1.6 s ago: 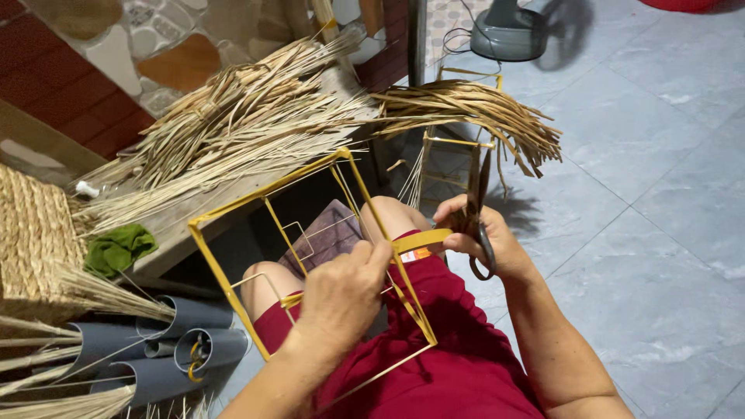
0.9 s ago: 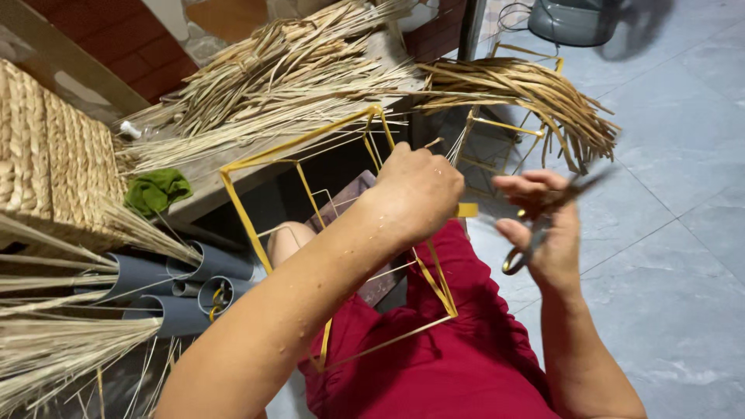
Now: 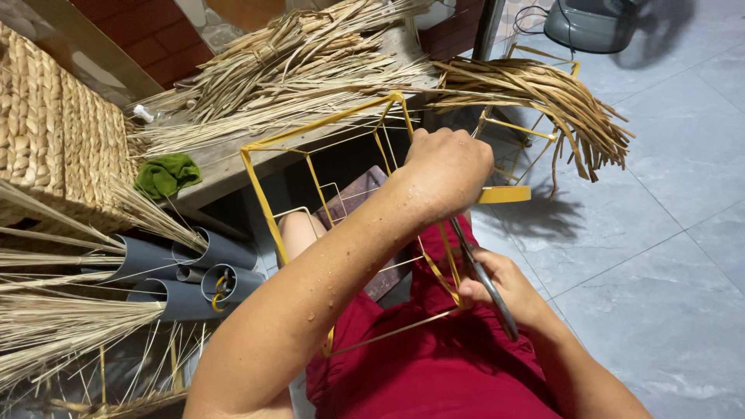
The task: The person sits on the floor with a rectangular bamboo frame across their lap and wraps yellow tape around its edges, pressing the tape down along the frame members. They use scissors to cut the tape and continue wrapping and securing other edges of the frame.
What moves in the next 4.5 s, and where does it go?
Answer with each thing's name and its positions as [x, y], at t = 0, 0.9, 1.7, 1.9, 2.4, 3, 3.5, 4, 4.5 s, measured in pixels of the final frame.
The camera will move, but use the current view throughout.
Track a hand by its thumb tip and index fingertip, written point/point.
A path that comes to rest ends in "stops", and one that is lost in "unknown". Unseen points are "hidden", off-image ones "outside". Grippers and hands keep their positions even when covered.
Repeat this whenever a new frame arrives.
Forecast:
rectangular box frame with yellow taped edges: [352, 221] [358, 234] [358, 230] [358, 230] [358, 230] [358, 230] [341, 188] [347, 186] [345, 181]
roll of yellow tape: [501, 194] [413, 83] [364, 377] [429, 391] [383, 316] [405, 314] [400, 304] [510, 260] [478, 229]
large dark metal scissors: [484, 282] [509, 180] [541, 288] [521, 365] [455, 271] [492, 301] [485, 276] [596, 280] [539, 246]
left hand: [465, 177]/[466, 174] [381, 149]/[379, 113] outside/[317, 408] outside/[375, 406] [313, 354]/[297, 337] [298, 318]/[278, 310] [319, 318]/[305, 309] [316, 310]/[304, 303] [315, 304]/[307, 287]
right hand: [460, 287]/[455, 272] [454, 200]/[466, 183] [501, 307]/[498, 245] [473, 387]/[448, 327] [421, 324]/[405, 279] [449, 330]/[439, 295] [443, 312]/[433, 279] [538, 288]/[520, 247] [502, 255]/[502, 220]

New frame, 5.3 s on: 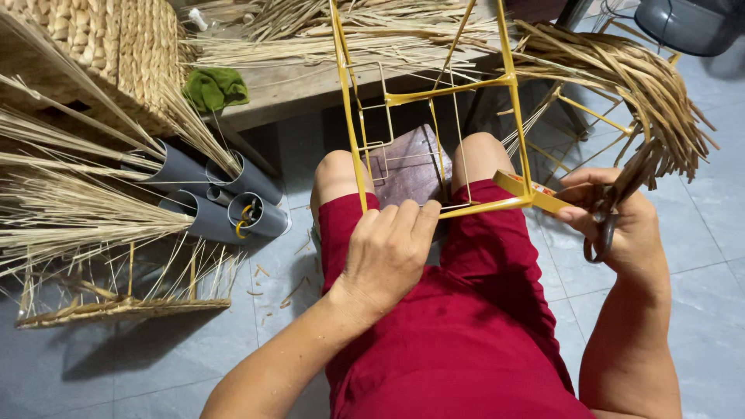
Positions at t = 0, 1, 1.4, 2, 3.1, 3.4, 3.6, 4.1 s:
roll of yellow tape: [536, 196] [532, 197] [548, 200] [573, 205] [599, 211] [617, 200] [672, 141] [414, 30]
large dark metal scissors: [617, 200] [612, 203] [633, 202] [650, 227] [541, 279] [540, 274] [561, 248] [560, 224]
left hand: [422, 224]/[434, 199] [528, 212]/[508, 210] [568, 202]/[559, 188] [560, 198]/[556, 185] [538, 209]/[561, 193] [560, 207]/[583, 190] [599, 170]/[619, 144] [402, 137]/[395, 99]
right hand: [561, 213]/[571, 182] [558, 213]/[570, 183] [570, 216]/[589, 187] [583, 227]/[632, 193] [510, 283]/[507, 256] [511, 271]/[508, 255] [529, 252]/[532, 241] [516, 210]/[533, 197]

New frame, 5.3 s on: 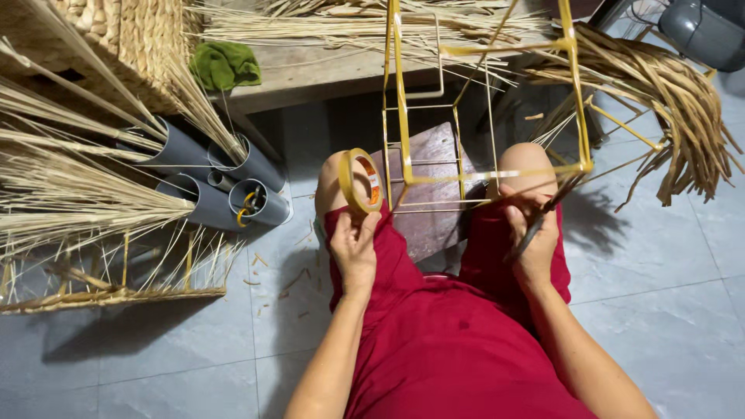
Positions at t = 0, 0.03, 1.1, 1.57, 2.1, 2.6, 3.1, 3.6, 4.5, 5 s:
rectangular box frame with yellow taped edges: [480, 93] [478, 89] [456, 128] [451, 133] [451, 133] [455, 137] [454, 140] [447, 139] [446, 132] [446, 129]
roll of yellow tape: [362, 180] [364, 179] [355, 103] [339, 170] [483, 309] [473, 282] [507, 280] [571, 234] [540, 221] [535, 222]
large dark metal scissors: [539, 219] [540, 215] [571, 105] [598, 143] [558, 294] [541, 289] [560, 281] [591, 250] [558, 234] [554, 235]
left hand: [374, 215]/[369, 211] [376, 214]/[370, 210] [376, 143]/[372, 127] [350, 215]/[347, 194] [419, 317]/[426, 289] [405, 259]/[396, 247] [412, 263]/[402, 259] [410, 265]/[401, 256] [449, 262]/[460, 246] [519, 261]/[518, 243]
right hand: [511, 207]/[522, 195] [508, 206]/[520, 192] [528, 105]/[543, 98] [567, 114]/[577, 106] [516, 327]/[497, 282] [505, 307]/[503, 276] [538, 299]/[524, 258] [573, 263]/[585, 230] [537, 243]/[557, 220] [537, 244]/[554, 221]

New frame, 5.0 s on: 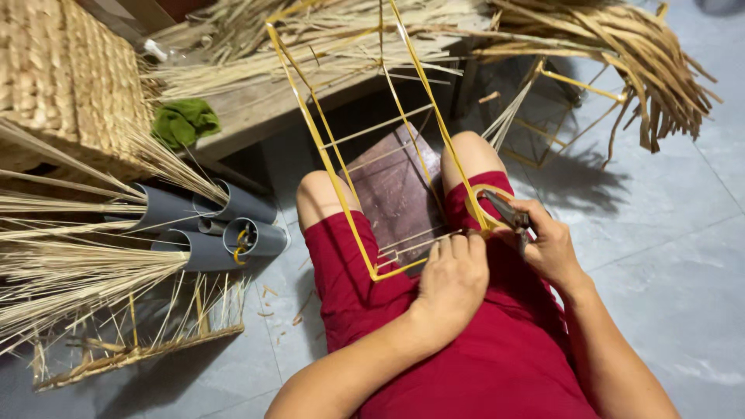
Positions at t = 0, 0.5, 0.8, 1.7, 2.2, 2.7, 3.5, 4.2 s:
rectangular box frame with yellow taped edges: [378, 140] [381, 140] [377, 137] [377, 135] [376, 137] [378, 133] [368, 138] [393, 197]
roll of yellow tape: [491, 208] [493, 208] [501, 208] [527, 210] [539, 219] [560, 186] [261, 242] [235, 292]
large dark metal scissors: [512, 218] [517, 216] [529, 211] [602, 253] [538, 301] [535, 283] [498, 220] [534, 129]
left hand: [475, 254]/[470, 236] [489, 241]/[482, 248] [500, 240]/[476, 226] [513, 208]/[513, 203] [498, 224]/[514, 216] [531, 203]/[538, 185] [284, 281]/[275, 263] [274, 301]/[263, 289]
right hand: [498, 230]/[509, 204] [500, 232]/[512, 205] [511, 229]/[526, 203] [556, 274]/[575, 239] [516, 310]/[506, 289] [510, 279]/[506, 269] [468, 227]/[471, 212] [491, 153]/[490, 127]

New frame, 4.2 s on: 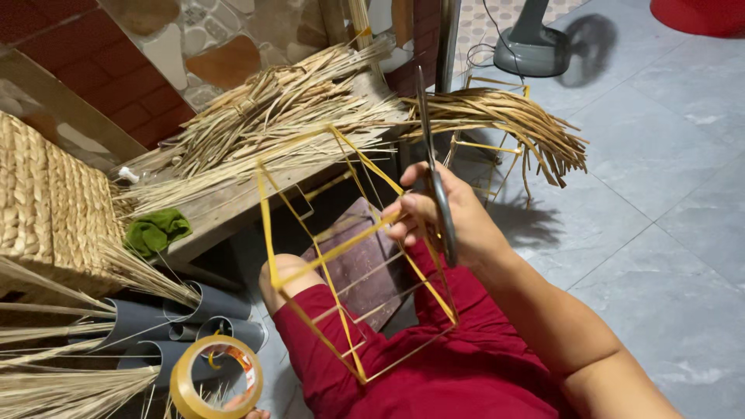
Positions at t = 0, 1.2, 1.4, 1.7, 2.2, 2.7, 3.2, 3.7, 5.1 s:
roll of yellow tape: [216, 378] [422, 318] [407, 308] [406, 297] [462, 274] [477, 261] [463, 242] [455, 247] [459, 254]
large dark metal scissors: [434, 175] [501, 289] [480, 286] [471, 273] [485, 257] [509, 259] [486, 238] [476, 237] [481, 240]
left hand: [257, 381]/[245, 371] [356, 337]/[343, 330] [343, 320]/[335, 314] [346, 308]/[342, 301] [356, 309]/[354, 307] [358, 308]/[354, 304] [356, 305]/[349, 303] [370, 303]/[374, 279] [426, 273]/[428, 268]
right hand: [409, 196]/[407, 179] [475, 334]/[453, 292] [447, 321]/[434, 281] [437, 306]/[427, 271] [464, 291]/[444, 246] [498, 272]/[484, 235] [473, 254]/[471, 222] [460, 254]/[459, 228] [466, 259]/[466, 233]

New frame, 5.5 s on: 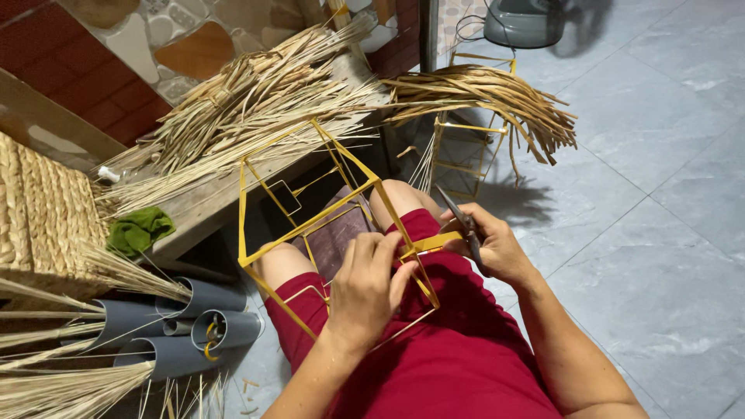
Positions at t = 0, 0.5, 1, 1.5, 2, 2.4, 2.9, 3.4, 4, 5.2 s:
rectangular box frame with yellow taped edges: [335, 235] [332, 234] [332, 235] [334, 237] [323, 248] [320, 253] [316, 225] [316, 191] [316, 191] [313, 182]
roll of yellow tape: [435, 243] [460, 233] [466, 218] [473, 233] [498, 155] [280, 233] [214, 360] [291, 359] [376, 309] [412, 264]
large dark metal scissors: [466, 227] [476, 224] [507, 321] [480, 305] [485, 263] [436, 239] [415, 160] [460, 202] [441, 271] [461, 237]
left hand: [412, 264]/[400, 241] [440, 238]/[433, 236] [439, 225]/[441, 221] [446, 226]/[450, 223] [458, 209]/[460, 183] [299, 298]/[274, 275] [245, 410]/[221, 404] outside/[270, 400] [274, 342]/[267, 320] [273, 282]/[262, 273]
right hand: [446, 246]/[446, 218] [452, 241]/[456, 210] [483, 336]/[476, 304] [457, 308]/[457, 305] [458, 268]/[464, 257] [408, 251]/[415, 237] [386, 179]/[394, 172] [426, 180]/[423, 167] [418, 311]/[401, 273] [433, 270]/[414, 228]

